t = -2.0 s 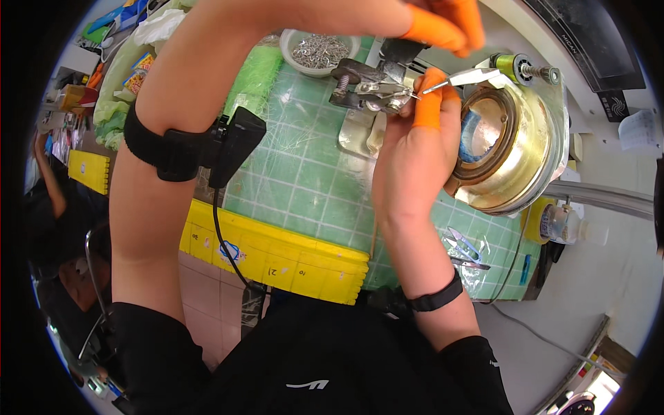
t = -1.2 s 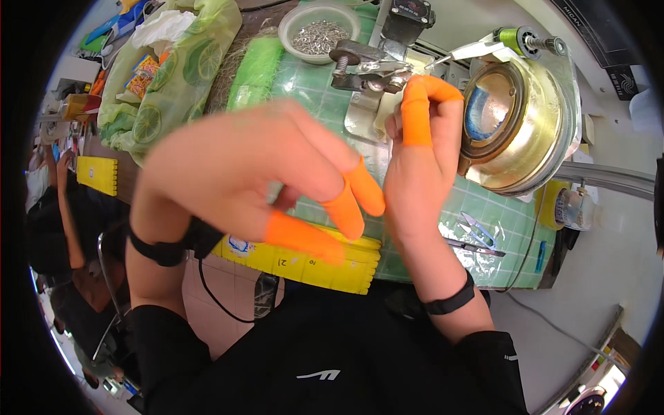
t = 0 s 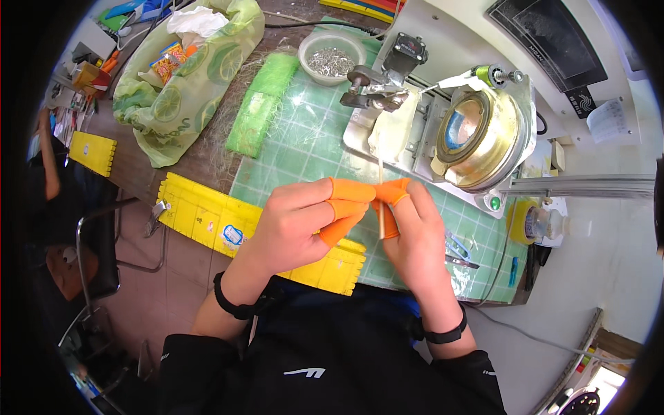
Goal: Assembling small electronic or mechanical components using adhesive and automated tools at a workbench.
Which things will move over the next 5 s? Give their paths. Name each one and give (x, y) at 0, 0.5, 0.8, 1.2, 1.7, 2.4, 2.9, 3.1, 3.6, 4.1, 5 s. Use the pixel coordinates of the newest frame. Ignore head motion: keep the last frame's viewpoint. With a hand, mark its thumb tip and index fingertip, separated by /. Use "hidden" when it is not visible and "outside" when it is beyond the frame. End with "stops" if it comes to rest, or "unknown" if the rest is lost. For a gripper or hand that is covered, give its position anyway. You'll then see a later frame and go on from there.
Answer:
long wooden cotton swab: (381, 189) (428, 194) (432, 182) (372, 199) stops
left hand: (352, 214)/(355, 208) (351, 215)/(353, 206) (346, 215)/(350, 207) (343, 213)/(347, 205) (344, 217)/(349, 215) (274, 26)/(296, 15) (258, 28)/(276, 15) (244, 27)/(264, 15) (269, 38)/(285, 30) (294, 40)/(302, 32) (293, 45)/(305, 32)
right hand: (381, 211)/(377, 192) (426, 245)/(429, 201) (432, 252)/(436, 198) (364, 237)/(388, 191) (479, 229)/(502, 203) outside outside/(541, 410) outside (577, 368)/(577, 372) (575, 344)/(578, 345) (577, 338)/(580, 338)

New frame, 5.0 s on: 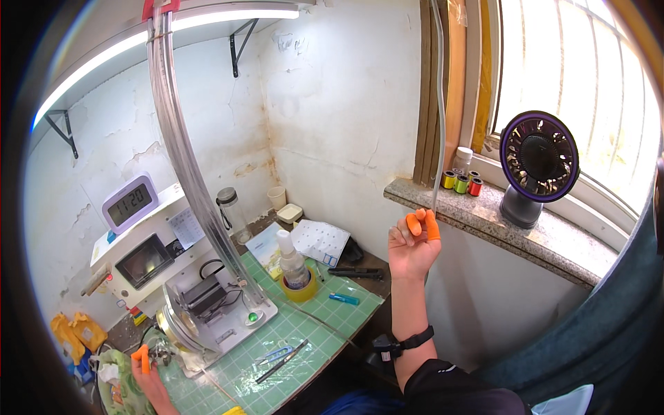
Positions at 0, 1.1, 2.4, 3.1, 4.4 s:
left hand: (142, 358)/(139, 349) (153, 351)/(152, 345) (151, 342)/(152, 339) (151, 343)/(152, 339) (158, 351)/(155, 345)
right hand: (430, 213)/(422, 214) (421, 210)/(413, 202) (429, 193)/(425, 185) (434, 191)/(427, 185) (318, 280)/(309, 265)

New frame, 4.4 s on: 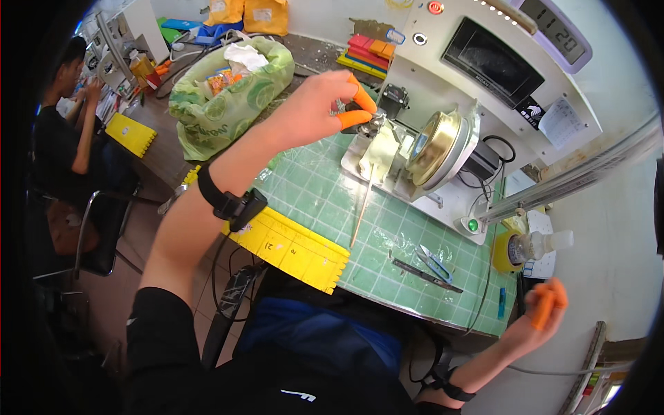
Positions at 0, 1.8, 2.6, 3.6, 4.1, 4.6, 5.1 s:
blue thread snips: (434, 265) (379, 154) (385, 144) (392, 250) (414, 277) (446, 265) (433, 254)
left hand: (361, 116)/(366, 108) (377, 115)/(382, 110) unknown
right hand: (543, 296)/(553, 280) (399, 154)/(346, 161) (405, 150)/(384, 143) (410, 252)/(372, 268) (409, 287)/(398, 281) (432, 271)/(437, 262) (377, 241)/(385, 208)

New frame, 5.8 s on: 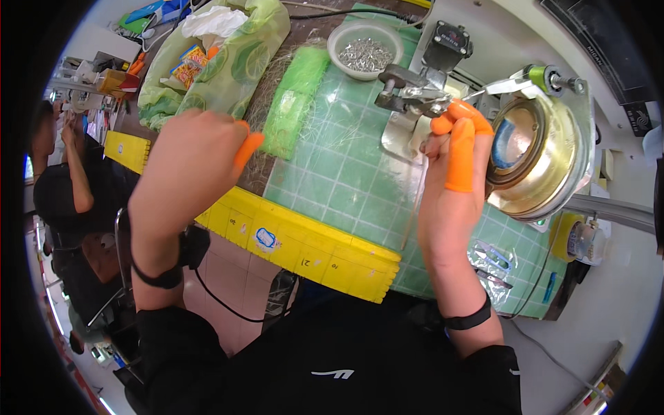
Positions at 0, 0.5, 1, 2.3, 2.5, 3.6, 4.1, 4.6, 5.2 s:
left hand: (261, 147)/(251, 136) (260, 131)/(255, 124) (138, 179)/(129, 35) (218, 27)/(283, 13) (224, 30)/(286, 21) (411, 125)/(434, 105) (449, 90)/(454, 74) (458, 132)/(465, 115) (421, 128)/(425, 120)
right hand: (457, 126)/(451, 104) (479, 111)/(460, 93) (467, 114)/(454, 99) (466, 111)/(452, 96) (460, 109)/(448, 99) (457, 113)/(458, 103) (471, 101)/(464, 94) (488, 186)/(443, 173) (622, 262)/(626, 253)

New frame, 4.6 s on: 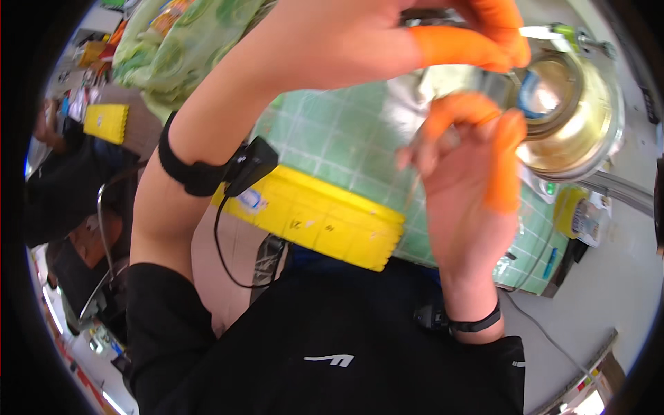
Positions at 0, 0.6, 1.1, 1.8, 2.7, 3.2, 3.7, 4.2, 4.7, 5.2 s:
long black tweezers: (490, 241) (490, 241) (490, 241) (490, 241) (490, 241) (490, 241) (472, 254) (650, 221) hidden (623, 132)
small glue bottle with teal nozzle: hidden hidden hidden (613, 72) (646, 284) hidden hidden hidden hidden hidden
left hand: (480, 62)/(488, 44) (431, 61)/(438, 50) (476, 69)/(477, 51) (477, 79)/(477, 57) (410, 56)/(413, 43) (326, 1)/outside (481, 73)/(489, 56) (477, 73)/(479, 54) stops
right hand: (510, 132)/(458, 112) (620, 244)/(623, 236) unknown

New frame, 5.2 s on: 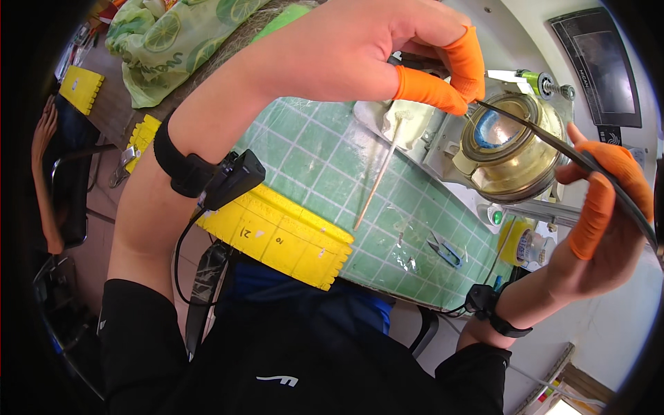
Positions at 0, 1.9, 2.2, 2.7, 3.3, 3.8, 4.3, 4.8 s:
long black tweezers: (581, 159) (441, 271) stops
thin clear line with looped end: (472, 120) hidden hidden hidden (401, 388) (416, 396) (414, 390) (412, 384)
left hand: (458, 110)/(463, 90) (463, 104)/(480, 104) (519, 107)/(518, 103) unknown
right hand: (602, 179)/(599, 148) (546, 219)/(561, 222) (527, 248)/(537, 244) (539, 249)/(555, 237) outside/(451, 383) (398, 411)/(432, 385) (400, 369)/(415, 363) (399, 378)/(424, 370)

